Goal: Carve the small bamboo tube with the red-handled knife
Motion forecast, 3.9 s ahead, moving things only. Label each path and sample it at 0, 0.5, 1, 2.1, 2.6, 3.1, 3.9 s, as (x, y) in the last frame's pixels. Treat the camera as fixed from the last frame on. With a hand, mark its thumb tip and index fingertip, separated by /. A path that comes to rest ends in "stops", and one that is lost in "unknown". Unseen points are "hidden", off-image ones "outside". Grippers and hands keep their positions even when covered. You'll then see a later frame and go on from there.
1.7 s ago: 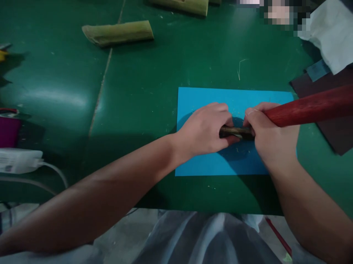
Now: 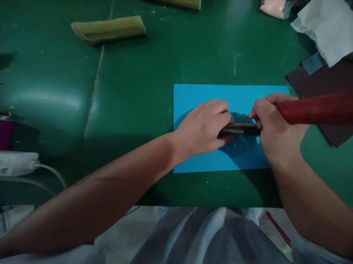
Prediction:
red-handled carving knife: (307, 111) (299, 114) (295, 116) (294, 102) (294, 100) (292, 100) (294, 102)
right hand: (253, 99)/(255, 118) (244, 105)/(248, 118) (241, 108)/(247, 121) (244, 101)/(248, 116) (243, 106)/(251, 120) (240, 103)/(246, 115) (241, 102)/(247, 116)

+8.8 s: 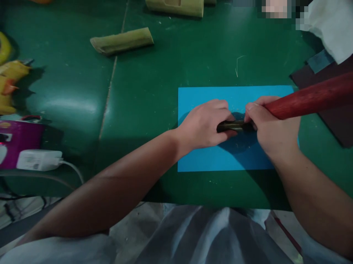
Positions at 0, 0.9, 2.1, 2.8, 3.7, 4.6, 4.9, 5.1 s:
red-handled carving knife: (301, 102) (305, 98) (303, 99) (301, 109) (300, 120) (294, 114) stops
left hand: (230, 130)/(230, 125) (228, 132)/(229, 127) (228, 132)/(231, 126) (230, 133)/(230, 129) (225, 127)/(237, 120) (230, 132)/(228, 125) stops
right hand: (244, 104)/(250, 120) (244, 100)/(251, 116) (238, 107)/(250, 123) (238, 106)/(248, 120) (240, 109)/(244, 124) (242, 106)/(247, 119) stops

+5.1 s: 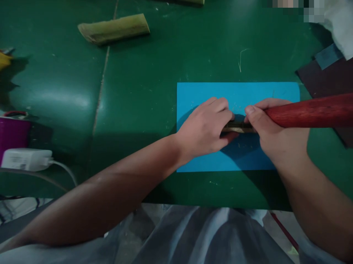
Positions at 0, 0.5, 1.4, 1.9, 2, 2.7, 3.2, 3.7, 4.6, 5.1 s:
red-handled carving knife: (301, 114) (302, 117) (300, 108) (299, 108) (299, 109) (298, 108) (300, 108) (301, 104) (300, 102) (297, 100)
right hand: (244, 104)/(249, 119) (242, 105)/(248, 121) (244, 101)/(251, 116) (244, 101)/(250, 115) (244, 102)/(250, 115) (250, 101)/(252, 117) (245, 101)/(251, 117) (245, 104)/(252, 121) (245, 98)/(252, 112) (243, 102)/(251, 118)

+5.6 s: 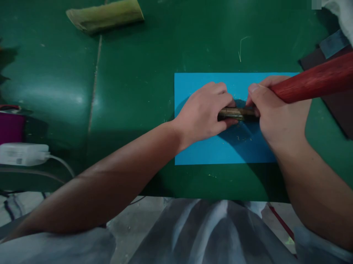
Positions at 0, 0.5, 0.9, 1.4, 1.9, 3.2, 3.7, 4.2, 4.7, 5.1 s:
red-handled carving knife: (302, 87) (301, 88) (303, 86) (303, 86) (304, 86) (307, 95) (304, 87) (304, 90) (306, 87) (302, 85)
right hand: (247, 86)/(252, 104) (246, 90)/(251, 106) (249, 87)/(253, 104) (247, 91)/(252, 106) (247, 86)/(251, 103) (248, 94)/(253, 112) (248, 86)/(251, 103) (244, 90)/(251, 107) (250, 86)/(254, 104) (248, 85)/(253, 104)

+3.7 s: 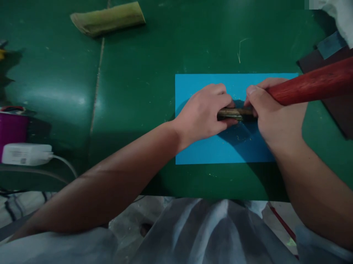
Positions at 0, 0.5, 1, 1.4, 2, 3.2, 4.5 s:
red-handled carving knife: (301, 88) (301, 90) (303, 88) (300, 86) (309, 92) (304, 99) (305, 103)
right hand: (248, 87)/(250, 104) (244, 91)/(250, 107) (249, 87)/(253, 105) (247, 86)/(253, 105) (249, 86)/(254, 107) (250, 88)/(252, 107) (247, 95)/(251, 115)

